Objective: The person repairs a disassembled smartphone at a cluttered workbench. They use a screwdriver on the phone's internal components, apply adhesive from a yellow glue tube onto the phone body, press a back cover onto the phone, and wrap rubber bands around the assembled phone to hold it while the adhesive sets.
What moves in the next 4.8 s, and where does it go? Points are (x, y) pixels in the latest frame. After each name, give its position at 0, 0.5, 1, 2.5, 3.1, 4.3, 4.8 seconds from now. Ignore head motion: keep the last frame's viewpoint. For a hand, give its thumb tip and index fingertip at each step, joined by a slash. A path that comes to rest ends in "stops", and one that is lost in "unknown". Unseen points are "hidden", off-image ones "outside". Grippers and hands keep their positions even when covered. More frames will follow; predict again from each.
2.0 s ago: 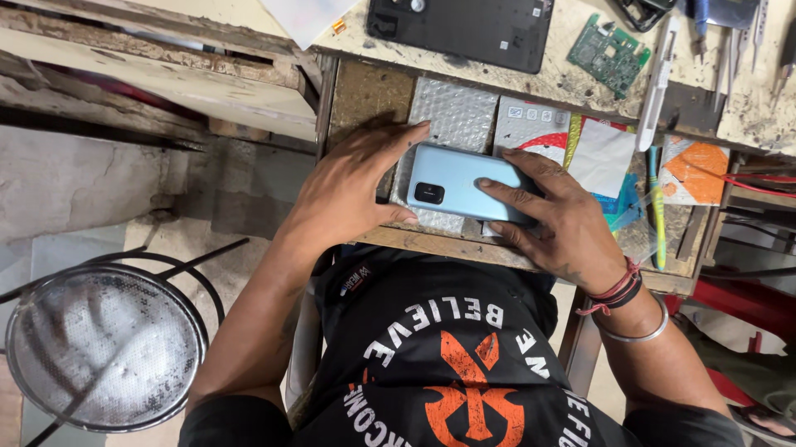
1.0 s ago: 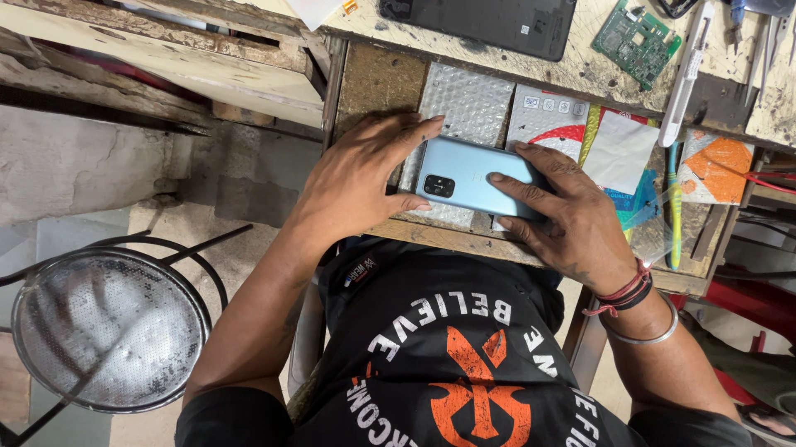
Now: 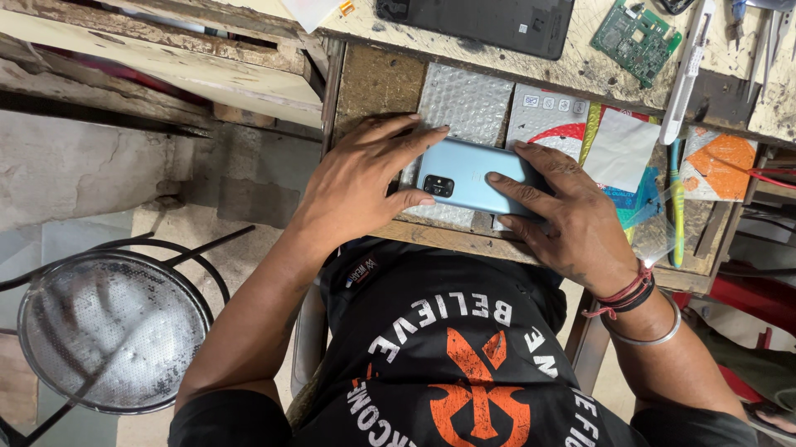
light blue smartphone: (480, 179) (480, 178) (479, 179) (503, 212) (542, 265) (475, 230) (457, 211)
left hand: (433, 207)/(441, 128) (428, 206)/(446, 145) (431, 216)/(453, 160) (474, 215)/(491, 190) (489, 250)/(530, 239) (479, 260)/(469, 252) (468, 245)/(469, 230)
right hand: (501, 226)/(490, 178) (501, 227)/(488, 178) (494, 232)/(497, 175) (540, 219)/(537, 202) (569, 271)/(575, 246) (503, 267)/(514, 248) (501, 265)/(511, 247)

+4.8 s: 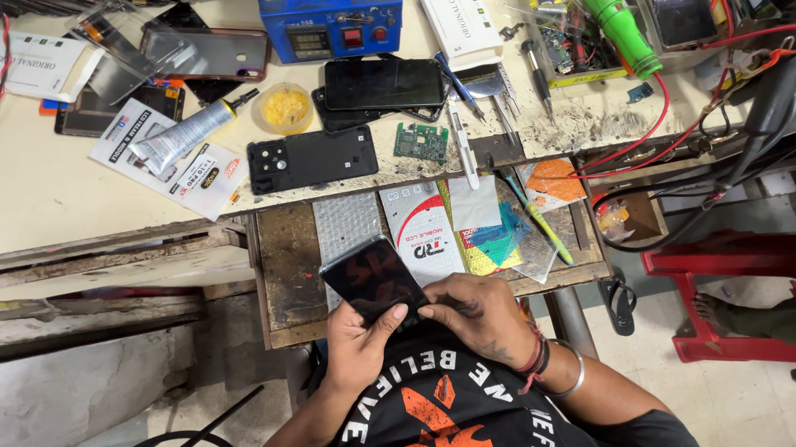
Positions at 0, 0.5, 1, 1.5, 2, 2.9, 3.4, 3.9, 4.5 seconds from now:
light blue smartphone: (376, 284) (289, 261) (290, 284) (358, 249) (327, 277) hidden hidden hidden (322, 251)
bunch of colored rubber bands: hidden hidden hidden hidden hidden hidden (644, 200) (692, 212) (621, 150)
left hand: (401, 308)/(397, 296) (327, 282)/(310, 264) (312, 288)/(302, 278) (370, 246)/(351, 235) (344, 278)/(332, 275) unknown
right hand: (424, 312)/(425, 294) (659, 266)/(649, 267) (608, 211)/(610, 195) (603, 169)/(614, 161) (605, 166)/(612, 166) (637, 175)/(634, 171) (651, 173)/(652, 164) (695, 192)/(707, 182) (639, 140)/(627, 134)

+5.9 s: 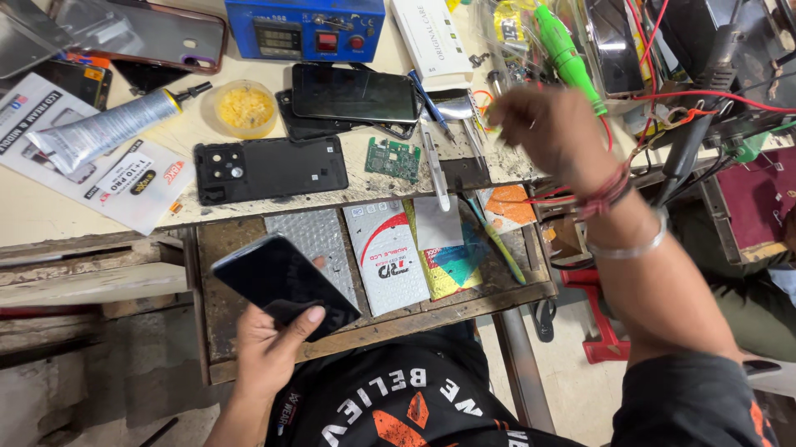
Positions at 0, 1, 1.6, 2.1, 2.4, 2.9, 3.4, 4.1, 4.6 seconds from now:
light blue smartphone: (286, 287) (410, 309) (432, 334) (386, 304) (383, 293) (320, 256) (416, 336) (364, 344) (345, 313)
yellow-green rubber band: hidden (471, 288) (470, 330) (401, 293) (394, 279) (398, 355) (473, 364) (382, 339) (367, 304)
left hand: (318, 312)/(306, 280) (420, 340)/(419, 309) (443, 370)/(434, 343) (412, 338)/(402, 305) (416, 315)/(406, 285) (350, 256)/(327, 227) (441, 360)/(430, 343) (384, 360)/(380, 323) (375, 321)/(359, 298)
right hand: (492, 124)/(488, 124) (478, 292)/(461, 273) (458, 339)/(452, 251) (429, 380)/(410, 361) (421, 361)/(412, 351) outside (500, 430)/(428, 311) (437, 348)/(418, 309) (424, 359)/(433, 339)

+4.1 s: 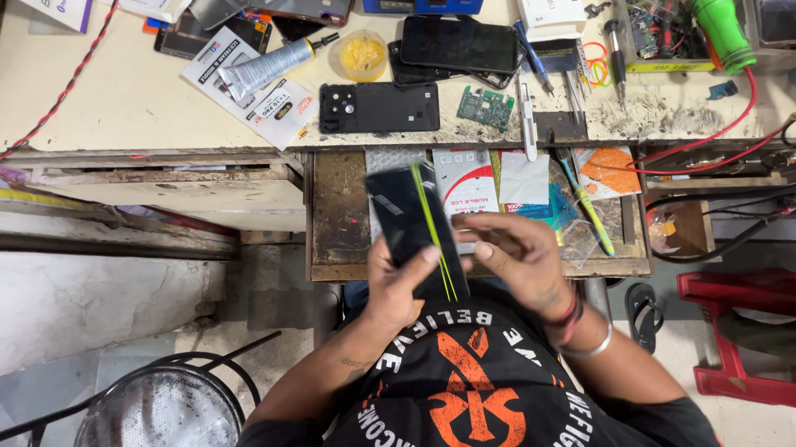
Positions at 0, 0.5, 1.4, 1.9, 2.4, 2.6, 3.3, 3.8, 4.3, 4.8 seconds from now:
light blue smartphone: (417, 232) (406, 205) (404, 227) (414, 240) (456, 239) (443, 224) (437, 236) (442, 249) (461, 267) (424, 260)
yellow-green rubber band: (433, 232) (425, 200) (423, 224) (435, 240) (475, 246) (462, 222) (459, 229) (462, 247) (479, 273) (444, 266)
green rubber band: hidden hidden hidden hidden (512, 184) (486, 225) (493, 233) (498, 238) (507, 242) (509, 214)
left hand: (431, 248)/(433, 220) (428, 213)/(419, 195) (407, 227)/(409, 219) (404, 230)/(408, 225) (442, 222)/(454, 208) (430, 211)/(438, 195) (388, 213)/(461, 193) (428, 236)/(472, 218) (448, 275)/(498, 253) (400, 279)/(468, 250)
right hand: (479, 248)/(468, 215) (469, 264)/(477, 242) (483, 241)/(482, 231) (604, 66)/(610, 62) (528, 174)/(527, 166) (488, 233)/(484, 211) (473, 268)/(475, 267) (514, 244)/(505, 231) (509, 223)/(510, 213) (567, 173)/(557, 217)

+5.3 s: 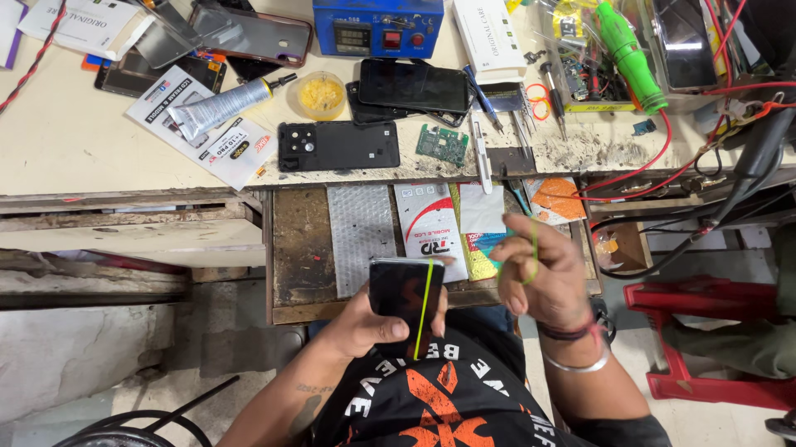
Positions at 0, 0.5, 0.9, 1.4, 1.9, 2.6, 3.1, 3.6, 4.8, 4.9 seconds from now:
light blue smartphone: (404, 307) (443, 291) (458, 297) (417, 266) (448, 283) (445, 254) (425, 291) (434, 269) (407, 266) (414, 264)
yellow-green rubber band: (424, 309) (471, 293) (459, 280) (442, 261) (469, 289) (466, 253) (425, 318) (430, 262) (387, 269) (394, 267)
green rubber band: (534, 248) (468, 288) (458, 289) (477, 220) (448, 288) (444, 244) (434, 275) (393, 311) (429, 313) (435, 308)
left hand: (404, 335)/(441, 273) (455, 311)/(442, 285) (450, 313)/(442, 287) (427, 257)/(425, 236) (442, 301)/(436, 280) (454, 248)/(448, 229) (439, 298)/(433, 277) (414, 297)/(410, 270) (413, 275)/(412, 244) (421, 269)/(417, 242)
right hand: (520, 264)/(504, 218) (465, 342)/(444, 266) (481, 305)/(464, 276) (583, 200)/(591, 158) (460, 313)/(440, 262) (504, 182)/(498, 133) (459, 282)/(444, 256) (462, 250)/(458, 240) (478, 217)/(474, 212) (453, 241)/(455, 243)

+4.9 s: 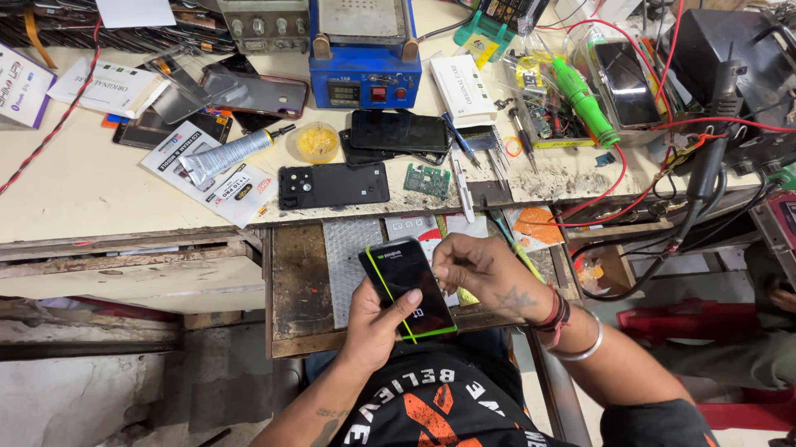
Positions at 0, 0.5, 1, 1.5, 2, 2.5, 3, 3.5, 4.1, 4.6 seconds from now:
light blue smartphone: (408, 291) (420, 312) (422, 303) (386, 291) (326, 246) (429, 320) (376, 321) (372, 316) (433, 305) (427, 318)
yellow-green rubber band: (389, 294) (400, 308) (399, 290) (361, 283) (295, 269) (407, 328) (352, 319) (351, 312) (410, 289) (405, 304)
green rubber band: (430, 333) (430, 364) (428, 361) (403, 349) (395, 281) (396, 330) (397, 368) (391, 360) (430, 356) (419, 372)
orange rubber band: (442, 276) (465, 277) (449, 303) (399, 281) (405, 274) (462, 330) (391, 317) (390, 314) (447, 311) (439, 324)
orange rubber band: hidden hidden hidden hidden hidden hidden (515, 147) (531, 137) (467, 256) (469, 258)
left hand: (415, 295)/(410, 269) (422, 312)/(425, 279) (432, 310)/(419, 279) (403, 285)/(392, 261) (352, 242)/(323, 218) (444, 341)/(429, 316) (384, 313)/(381, 298) (380, 307)/(380, 296) (439, 296)/(443, 273) (435, 312)/(442, 299)
right hand: (444, 267)/(445, 269) (469, 268)/(455, 242) (437, 313)/(434, 246) (448, 364)/(418, 342) (470, 380)/(446, 284) (456, 354)/(434, 286) (511, 172)/(514, 165) (531, 137)/(535, 135) (471, 254)/(467, 256) (508, 260)/(490, 260)

